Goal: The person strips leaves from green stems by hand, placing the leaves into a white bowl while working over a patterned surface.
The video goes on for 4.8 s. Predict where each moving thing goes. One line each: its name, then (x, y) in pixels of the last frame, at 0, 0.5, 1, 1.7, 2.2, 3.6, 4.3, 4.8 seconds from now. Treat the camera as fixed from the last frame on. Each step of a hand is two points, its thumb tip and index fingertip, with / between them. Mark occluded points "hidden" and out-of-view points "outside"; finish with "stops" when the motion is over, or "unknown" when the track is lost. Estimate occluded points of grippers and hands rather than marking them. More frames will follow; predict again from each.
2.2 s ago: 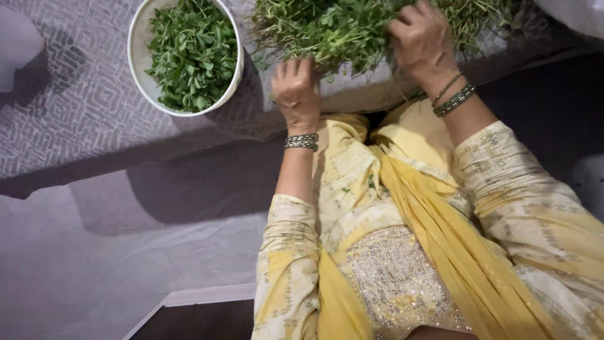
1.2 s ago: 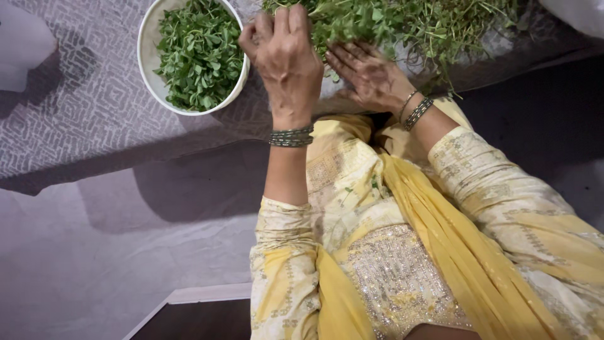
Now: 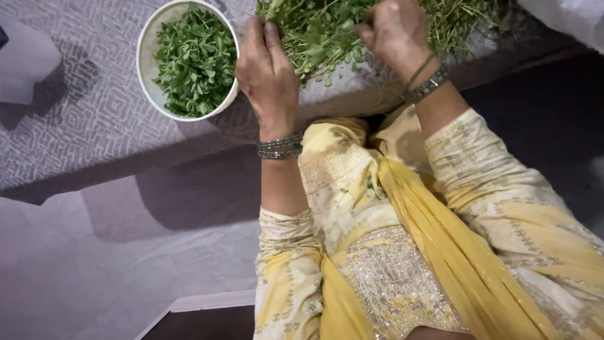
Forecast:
bunch of leafy green stems: (293, 13) (313, 28) (368, 69) (389, 76) (401, 80) (404, 96) (338, 76) (318, 73)
left hand: (267, 24)/(272, 32) (288, 54)/(292, 59) (326, 94)/(328, 98) (337, 105)/(339, 113) (341, 116)/(342, 123) (341, 120)/(340, 126) (303, 94)/(310, 100) (276, 103)/(281, 121)
right hand: (359, 33)/(366, 28) (468, 12)/(472, 12) (369, 103)/(377, 87) (370, 108)/(382, 108) (394, 119)/(374, 121) (392, 132)/(377, 134) (364, 167)/(365, 174) (372, 147)/(355, 158)

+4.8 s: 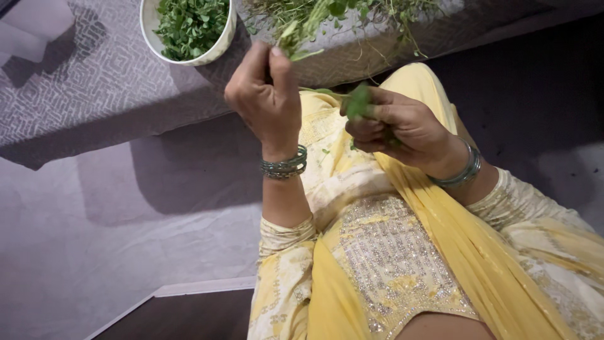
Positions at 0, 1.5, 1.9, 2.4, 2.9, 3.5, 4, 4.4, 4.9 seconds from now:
bunch of leafy green stems: (316, 17) (376, 112) (370, 115) (362, 116) (346, 109) (349, 105) (359, 106) (336, 99) (339, 51)
left hand: (273, 47)/(278, 70) (320, 86)/(304, 98) (318, 87)/(309, 99) (328, 91)/(318, 103) (304, 78)/(297, 94) (309, 78)/(302, 94) (319, 82)/(310, 96) (293, 73)/(287, 87) (307, 47)/(304, 61)
right hand: (369, 102)/(352, 113) (390, 95)/(368, 104) (382, 109)/(355, 121) (382, 114)/(365, 119) (375, 119)/(356, 131) (375, 114)/(375, 130) (380, 112)/(379, 119) (380, 117)/(358, 122) (399, 103)/(408, 109)

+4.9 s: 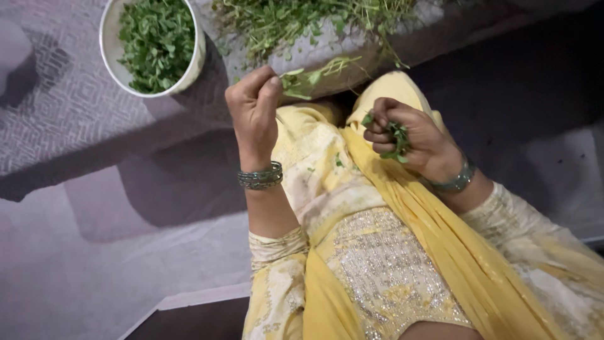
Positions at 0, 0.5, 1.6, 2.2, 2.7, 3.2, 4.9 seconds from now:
handful of green leaves: (396, 137) (414, 122) (400, 118) (352, 140) (347, 128) (321, 122) hidden
left hand: (278, 75)/(278, 88) outside (307, 61)/(299, 52) (336, 111)/(332, 105) (319, 109)/(332, 112) (312, 117)/(332, 104) (271, 135)/(273, 137)
right hand: (379, 118)/(388, 124) (399, 93)/(402, 102) (390, 69)/(392, 91) (346, 109)/(329, 113) (371, 80)/(360, 113) (306, 135)/(323, 118) unknown

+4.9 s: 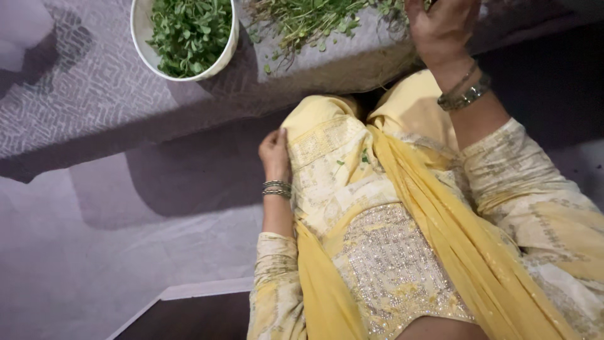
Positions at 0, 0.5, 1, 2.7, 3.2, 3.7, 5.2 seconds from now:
small leafy sprig: hidden (374, 64) (375, 86) hidden hidden hidden hidden
left hand: (285, 128)/(287, 130) (306, 90)/(289, 73) (285, 140)/(293, 140) (333, 113)/(335, 113) (317, 111)/(327, 116) (336, 106)/(347, 102) (376, 102)/(380, 112)

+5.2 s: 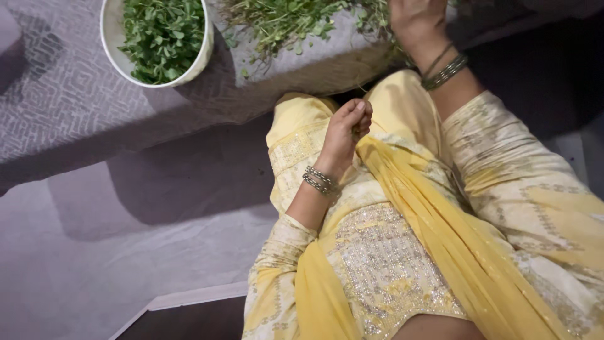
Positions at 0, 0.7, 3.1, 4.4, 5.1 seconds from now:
long leafy green stem: hidden hidden hidden (361, 55) (352, 74)
left hand: (363, 104)/(366, 114) (334, 92)/(342, 88) (309, 77)/(304, 59) (312, 76)/(317, 61) (340, 89)/(338, 76)
right hand: outside/(402, 3) (368, 52)/(367, 45) unknown

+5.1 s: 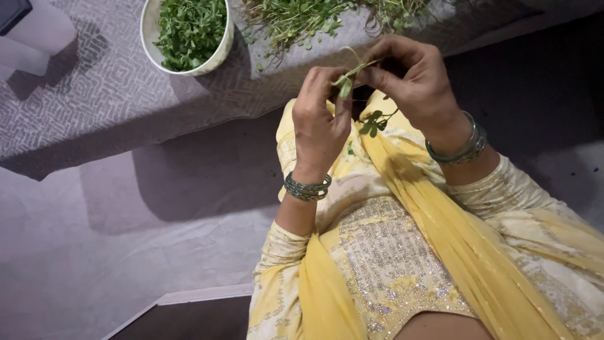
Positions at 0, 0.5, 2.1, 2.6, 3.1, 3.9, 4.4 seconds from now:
long leafy green stem: (357, 72) (341, 110) (363, 57) hidden hidden hidden hidden
left hand: (344, 87)/(343, 74) (312, 85)/(328, 77) (370, 111)/(369, 113) (230, 45)/(233, 35) (273, 83)/(257, 71) (296, 128)/(302, 132) (272, 113)/(281, 111)
right hand: (364, 77)/(363, 64) (346, 102)/(340, 78) (387, 42)/(387, 29) unknown

